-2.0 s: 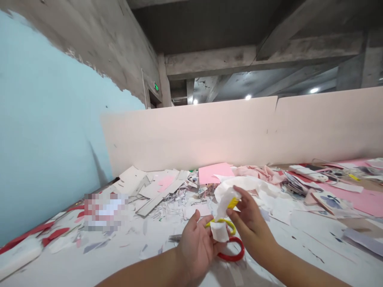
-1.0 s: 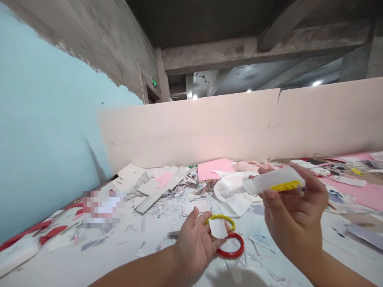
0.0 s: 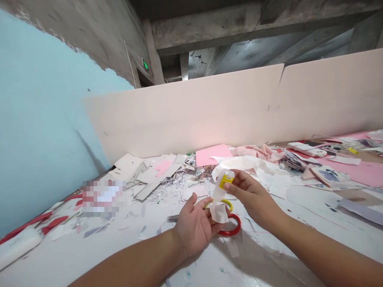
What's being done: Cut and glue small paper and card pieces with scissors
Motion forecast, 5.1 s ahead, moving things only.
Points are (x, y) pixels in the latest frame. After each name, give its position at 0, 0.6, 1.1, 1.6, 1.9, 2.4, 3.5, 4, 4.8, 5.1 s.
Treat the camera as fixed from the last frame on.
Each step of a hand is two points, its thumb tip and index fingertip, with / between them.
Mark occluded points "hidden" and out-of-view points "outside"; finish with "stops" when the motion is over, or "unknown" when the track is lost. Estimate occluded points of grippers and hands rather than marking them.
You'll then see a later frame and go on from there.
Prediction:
right hand: (224, 181)/(224, 174) (221, 185)/(222, 175) (220, 186)/(222, 178) (220, 186)/(222, 182) (221, 187)/(222, 181) (223, 184)/(225, 178) (220, 180)/(225, 175) (218, 184)/(223, 179) (218, 189)/(222, 186) (219, 189)/(223, 185)

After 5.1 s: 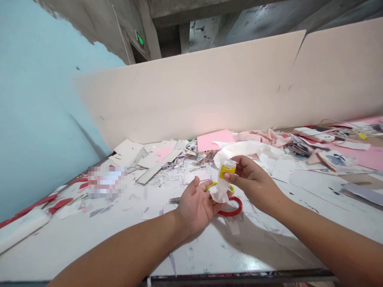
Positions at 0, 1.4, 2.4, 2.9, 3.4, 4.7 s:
left hand: (200, 175)/(217, 178) (200, 176)/(215, 178) (203, 179)/(213, 179) (207, 180)/(215, 180) (207, 182)/(216, 180) (213, 201)/(214, 184)
right hand: (224, 172)/(228, 169) (224, 172)/(229, 168) (227, 169)/(232, 164) (228, 168)/(232, 163) (227, 168)/(234, 163) (222, 178)/(229, 172)

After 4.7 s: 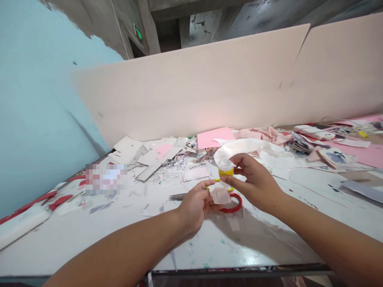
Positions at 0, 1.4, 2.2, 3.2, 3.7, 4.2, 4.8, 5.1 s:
small glue bottle with yellow label: (226, 169) (240, 156) (234, 163) (244, 173) stops
small white paper square: (220, 194) (220, 194) (212, 186) (210, 185) (207, 184) (217, 197) (213, 193) (213, 193)
pale pink paper rectangle: (196, 173) (196, 173) (196, 173) (196, 173) (196, 173) (196, 173) (192, 170) (189, 148)
left hand: (213, 198)/(214, 181) (206, 180)/(219, 183) (197, 175)/(207, 175) (196, 175)/(205, 174) (198, 177)/(202, 175) (209, 189)/(211, 184) (206, 185)/(208, 183) (206, 186)/(207, 183)
right hand: (223, 175)/(230, 169) (237, 159)/(241, 142) (229, 170)/(235, 166) (245, 184)/(239, 172) (252, 161)/(248, 142) (182, 159)/(184, 160) (187, 167)/(189, 161) (188, 145)/(190, 145)

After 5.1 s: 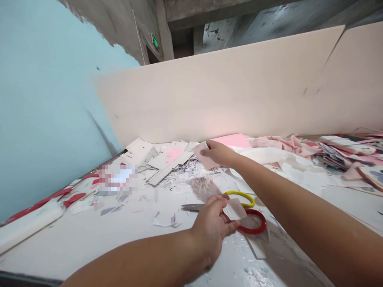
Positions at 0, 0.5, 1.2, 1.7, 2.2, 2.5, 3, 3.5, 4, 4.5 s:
small white paper square: (235, 210) (235, 210) (236, 211) (218, 187) (208, 178) (210, 182) (213, 186) (222, 195) hidden hidden
pale pink paper rectangle: (206, 155) (206, 163) (208, 159) (233, 173) (233, 192) stops
left hand: (226, 200)/(226, 197) (226, 200)/(227, 198) (227, 201)/(228, 198) (211, 177)/(220, 172) (200, 172)/(206, 166) (205, 182)/(207, 171) (209, 187)/(210, 176) (218, 199)/(213, 176) (216, 214)/(232, 206) (215, 208)/(223, 199)
right hand: (204, 151)/(206, 152) (205, 155)/(205, 156) (208, 152)/(208, 153) (242, 155)/(237, 157) (235, 188)/(231, 183) (232, 194)/(233, 187) (239, 206)/(228, 185) (244, 211)/(239, 190) (243, 210)/(234, 192) (241, 208)/(230, 186)

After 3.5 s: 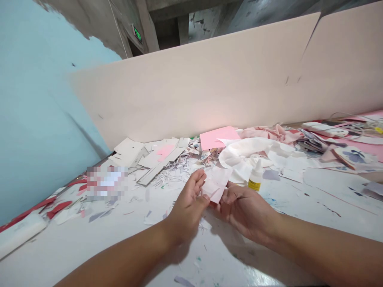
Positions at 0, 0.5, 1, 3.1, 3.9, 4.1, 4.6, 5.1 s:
pale pink paper rectangle: (217, 183) (218, 184) (216, 184) (210, 191) (212, 197) stops
left hand: (205, 192)/(200, 170) (203, 207)/(218, 197) (203, 200)/(209, 191) (195, 187)/(196, 187) (201, 188)/(201, 196) (202, 191)/(200, 197) (204, 197)/(202, 198) (203, 197)/(201, 197)
right hand: (228, 201)/(223, 181) (228, 200)/(219, 184) (226, 199)/(215, 178) (213, 197)/(212, 186) (207, 200)/(206, 191) (208, 200)/(206, 191) (207, 199)/(204, 191) (212, 205)/(206, 189)

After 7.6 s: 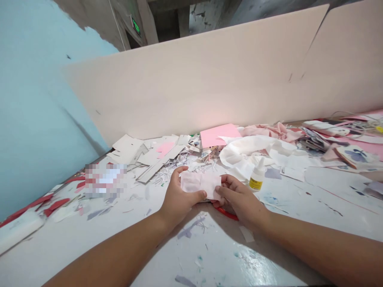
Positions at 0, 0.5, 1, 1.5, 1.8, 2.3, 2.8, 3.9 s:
pale pink paper rectangle: (201, 184) (200, 188) (200, 190) (200, 191) (199, 191) (199, 192) (198, 188) (201, 187)
right hand: (214, 185)/(217, 185) (214, 184)/(216, 189) (213, 190)/(214, 188) (215, 199)/(213, 190) (215, 198)/(213, 190) (216, 201)/(213, 189) (216, 196)/(211, 189) (218, 185)/(219, 185)

